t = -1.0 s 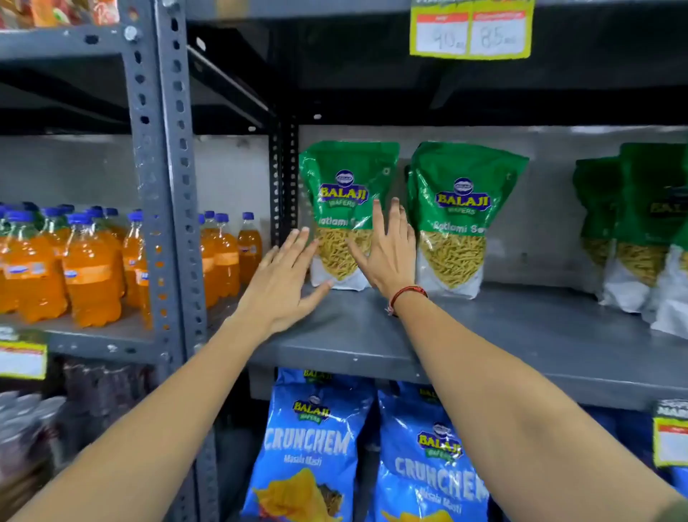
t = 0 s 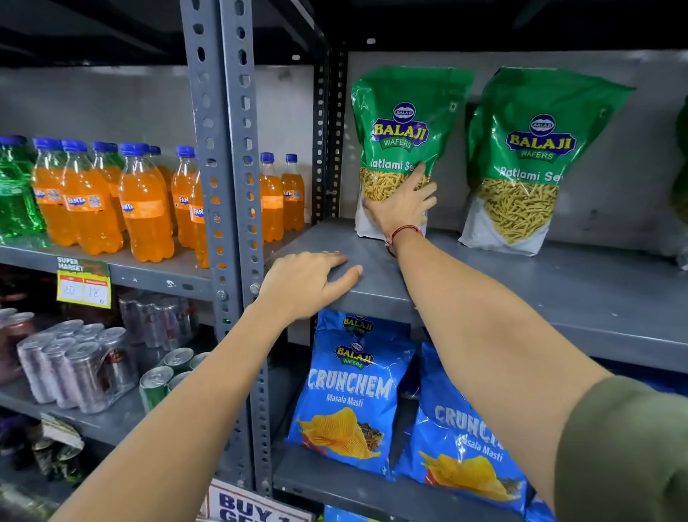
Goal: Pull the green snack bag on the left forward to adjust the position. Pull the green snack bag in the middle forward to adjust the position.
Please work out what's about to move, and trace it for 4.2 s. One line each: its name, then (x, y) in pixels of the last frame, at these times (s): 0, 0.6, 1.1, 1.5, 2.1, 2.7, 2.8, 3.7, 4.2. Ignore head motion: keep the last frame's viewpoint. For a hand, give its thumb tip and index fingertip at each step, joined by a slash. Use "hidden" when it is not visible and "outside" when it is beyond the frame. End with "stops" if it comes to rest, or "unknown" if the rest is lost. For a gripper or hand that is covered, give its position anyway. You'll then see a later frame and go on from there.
green Balaji Ratlami Sev snack bag: (531, 164) (531, 164) (531, 164) (531, 164) (531, 164) (532, 164) (530, 163) (552, 163) (585, 165)
left hand: (360, 268)/(348, 253) (351, 275)/(325, 274) (359, 285)/(315, 279) (351, 279)/(315, 284) (393, 279)/(378, 262) (522, 303)/(478, 305) (523, 302)/(480, 304) (535, 305)/(476, 302) (559, 329)/(481, 312)
right hand: (363, 194)/(423, 167) (354, 205)/(426, 169) (349, 215)/(433, 170) (347, 224)/(437, 170) (469, 182)/(530, 159) (490, 224)/(563, 187) (485, 219)/(564, 179) (512, 222)/(594, 177) (538, 240)/(639, 183)

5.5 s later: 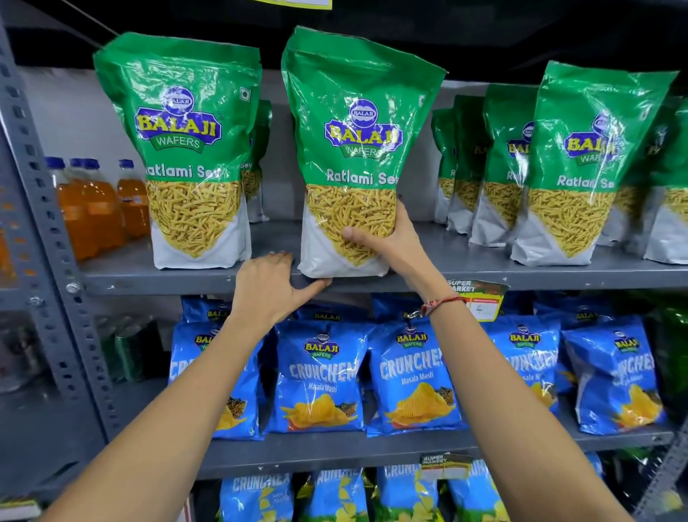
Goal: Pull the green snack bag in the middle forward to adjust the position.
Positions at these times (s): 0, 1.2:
right hand: (339, 232)/(373, 201) (347, 217)/(396, 190)

